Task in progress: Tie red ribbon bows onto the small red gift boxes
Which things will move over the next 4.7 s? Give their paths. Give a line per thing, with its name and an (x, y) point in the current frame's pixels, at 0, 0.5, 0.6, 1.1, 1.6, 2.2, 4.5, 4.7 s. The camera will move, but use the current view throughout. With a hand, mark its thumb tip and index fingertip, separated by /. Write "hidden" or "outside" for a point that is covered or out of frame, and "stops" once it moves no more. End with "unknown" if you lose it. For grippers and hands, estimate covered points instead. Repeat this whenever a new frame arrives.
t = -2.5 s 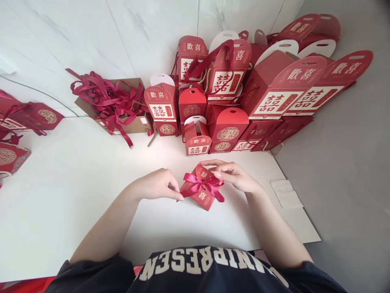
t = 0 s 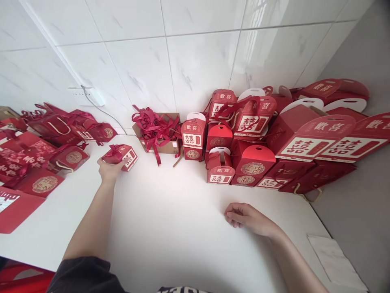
small red gift box with bow: (121, 158) (117, 161) (116, 162) (111, 166) stops
small red gift box with cord handle: (220, 167) (220, 167) (220, 167) (220, 167) (220, 167) (208, 183) stops
right hand: (226, 213)/(228, 220) (226, 210)/(229, 218) (226, 209)/(229, 217) (228, 211)/(229, 217) (261, 162)/(258, 166) (229, 179)/(220, 181) unknown

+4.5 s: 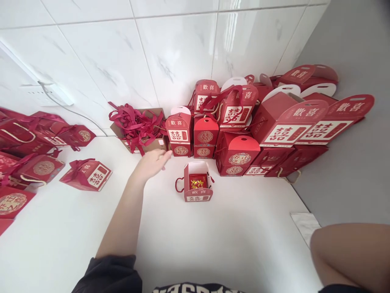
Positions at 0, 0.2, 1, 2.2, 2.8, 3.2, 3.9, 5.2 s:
small red gift box with cord handle: (198, 184) (198, 184) (198, 184) (198, 184) (198, 184) (201, 181) (191, 181) (198, 180)
red satin ribbon: hidden hidden (123, 115) (246, 162) (275, 226) (288, 206) (238, 216) (246, 199)

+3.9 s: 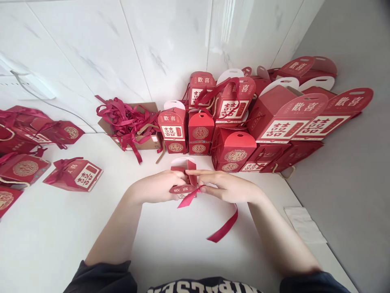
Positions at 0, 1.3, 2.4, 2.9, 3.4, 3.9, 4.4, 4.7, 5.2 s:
small red gift box with cord handle: (185, 181) (192, 180) (191, 182) (192, 184) (192, 181) (194, 174) stops
red satin ribbon: (233, 216) (242, 198) (239, 200) (238, 200) (237, 196) (246, 195) (244, 198) stops
left hand: (187, 194)/(181, 200) (178, 182)/(194, 179) (201, 180)/(201, 171) (202, 186)/(197, 182) (204, 181)/(199, 177) (203, 173)/(200, 182) (204, 176)/(201, 179) (204, 176)/(196, 183) (205, 177)/(197, 182)
right hand: (203, 188)/(203, 197) (219, 165)/(226, 177) (210, 168)/(220, 177) (214, 171)/(223, 181) (214, 163)/(221, 174) (218, 159)/(217, 165) (209, 165)/(214, 173) (210, 165)/(216, 173) (208, 166)/(212, 175)

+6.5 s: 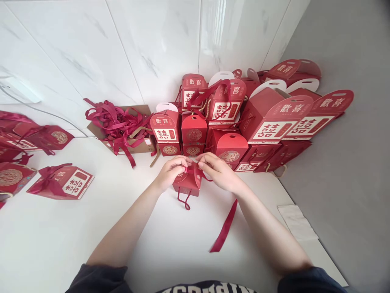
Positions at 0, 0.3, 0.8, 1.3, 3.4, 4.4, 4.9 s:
red satin ribbon: (233, 207) (231, 208) (230, 210) (230, 213) (201, 179) (193, 176) (190, 172)
left hand: (185, 169)/(186, 172) (185, 167)/(186, 169) (179, 170)/(183, 166) (180, 171)/(184, 167) (179, 162)/(182, 160) (183, 176)/(177, 180) (183, 177)/(176, 185)
right hand: (200, 163)/(203, 171) (195, 171)/(192, 175) (193, 169)/(190, 174) (193, 168)/(188, 173) (205, 174)/(208, 186) (200, 180)/(199, 177) (196, 176)/(199, 162)

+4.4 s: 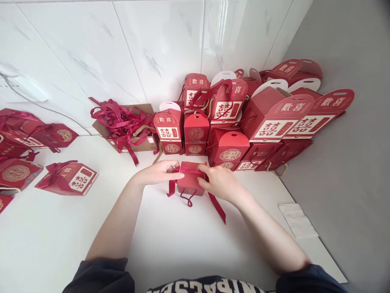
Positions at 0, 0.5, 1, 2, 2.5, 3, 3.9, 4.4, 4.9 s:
small red gift box with cord handle: (191, 179) (190, 178) (190, 178) (189, 192) stops
red satin ribbon: (195, 173) (193, 169) (191, 172) (186, 190) (189, 187) (188, 184) (198, 166) (196, 163) (199, 163)
left hand: (186, 172)/(180, 176) (185, 173)/(179, 181) (179, 173)/(171, 181) (132, 253)/(155, 236) (164, 194)/(166, 185) (155, 185)/(157, 186) (208, 153)/(202, 156) (204, 149)/(196, 152) (196, 182)/(201, 152)
right hand: (202, 177)/(201, 175) (198, 172)/(201, 159) (208, 172)/(208, 176) (216, 165)/(216, 164) (214, 147)/(207, 152) (229, 112)/(214, 121) (218, 135)/(202, 135) (209, 140)/(204, 154) (210, 142)/(208, 157)

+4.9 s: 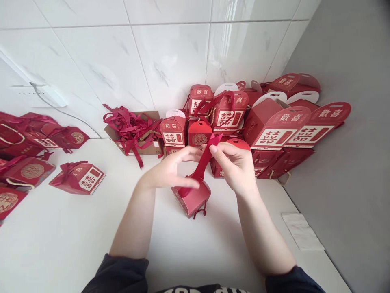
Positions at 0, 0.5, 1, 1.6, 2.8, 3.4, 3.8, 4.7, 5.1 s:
small red gift box with cord handle: (193, 196) (195, 195) (196, 196) (194, 197) (201, 195) (203, 198) (203, 198) (202, 201) (201, 202)
red satin ribbon: (202, 166) (202, 169) (205, 168) (205, 171) (203, 171) (203, 170) (196, 163) (200, 183) (205, 184)
left hand: (198, 185)/(203, 156) (188, 206)/(201, 179) (188, 207)/(198, 190) (193, 198)/(200, 177) (203, 197)/(206, 189) (205, 197)/(210, 193) (206, 198)/(206, 195) stops
right hand: (211, 147)/(210, 162) (213, 149)/(209, 159) (214, 148)/(211, 160) (219, 149)/(214, 158) (210, 154)/(209, 172) (209, 149)/(209, 169) (199, 149)/(197, 137) (203, 191)/(200, 187) (207, 181)/(208, 183)

